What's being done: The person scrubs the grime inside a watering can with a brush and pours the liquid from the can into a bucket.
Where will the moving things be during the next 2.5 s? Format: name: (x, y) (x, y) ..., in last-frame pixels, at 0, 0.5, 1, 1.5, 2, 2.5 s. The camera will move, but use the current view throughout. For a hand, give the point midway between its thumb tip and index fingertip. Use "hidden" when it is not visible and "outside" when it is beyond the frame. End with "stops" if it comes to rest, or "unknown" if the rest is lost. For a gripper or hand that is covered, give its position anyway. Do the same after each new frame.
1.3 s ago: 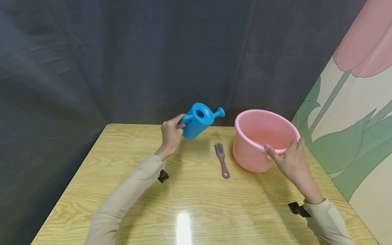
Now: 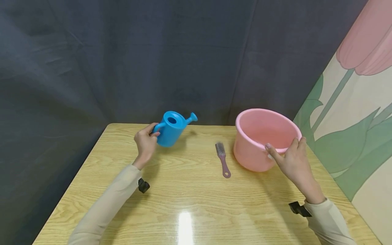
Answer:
blue watering can: (170, 129) (159, 133) (154, 135) (148, 136) (145, 139) (144, 141)
left hand: (162, 127) (151, 131) (145, 134) (141, 137) (138, 142) (139, 145)

